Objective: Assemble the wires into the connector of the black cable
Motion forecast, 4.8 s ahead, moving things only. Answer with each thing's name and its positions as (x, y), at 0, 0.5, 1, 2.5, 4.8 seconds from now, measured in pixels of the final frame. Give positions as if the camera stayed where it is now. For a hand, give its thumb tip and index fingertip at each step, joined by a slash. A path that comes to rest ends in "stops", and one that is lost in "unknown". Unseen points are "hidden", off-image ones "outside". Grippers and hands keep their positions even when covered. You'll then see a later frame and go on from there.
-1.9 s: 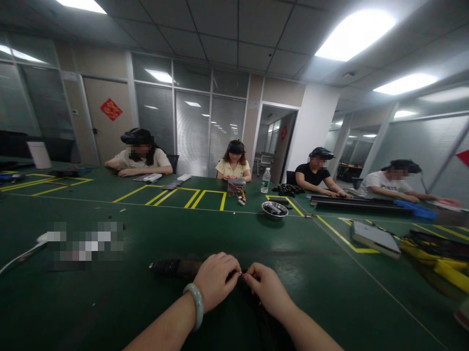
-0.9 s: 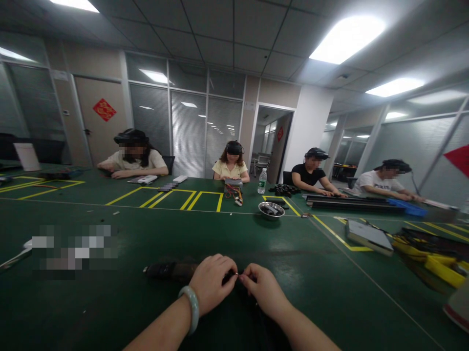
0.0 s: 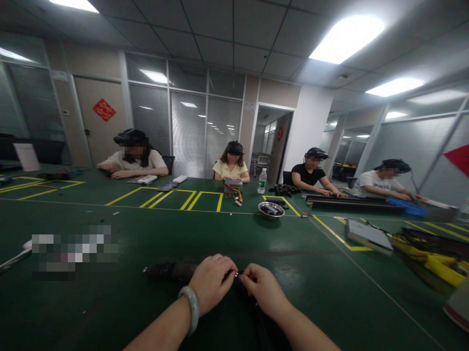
left hand: (234, 272)/(236, 274) (234, 274)/(238, 275) (234, 276)/(238, 274) (231, 271)/(239, 266) (232, 285)/(236, 284)
right hand: (242, 277)/(244, 283) (243, 277)/(244, 282) (242, 277)/(244, 282) (244, 273)/(242, 273) unknown

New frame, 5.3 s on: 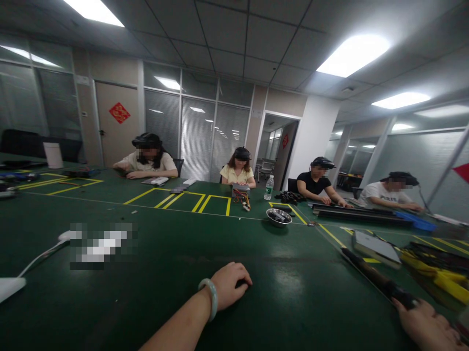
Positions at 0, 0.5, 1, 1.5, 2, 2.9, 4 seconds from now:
black electric screwdriver with cable: hidden (341, 270) (208, 271) (212, 273) (210, 273) (212, 272) (213, 277)
left hand: (249, 286)/(252, 285) (250, 283)/(255, 283) (244, 270)/(247, 259) (251, 281)/(251, 263) (250, 285)/(249, 269) (251, 283)/(256, 274) (258, 284)/(257, 283)

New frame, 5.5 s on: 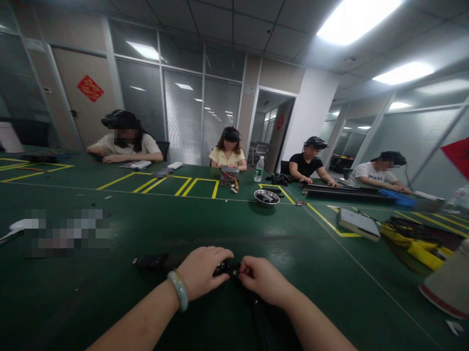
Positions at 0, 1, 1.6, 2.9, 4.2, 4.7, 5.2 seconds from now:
black electric screwdriver with cable: (182, 264) (191, 250) stops
left hand: (227, 276)/(232, 260) (231, 261)/(234, 247) (232, 256)/(233, 254) stops
right hand: (243, 278)/(243, 278) (242, 261)/(244, 264) (243, 259)/(244, 260) stops

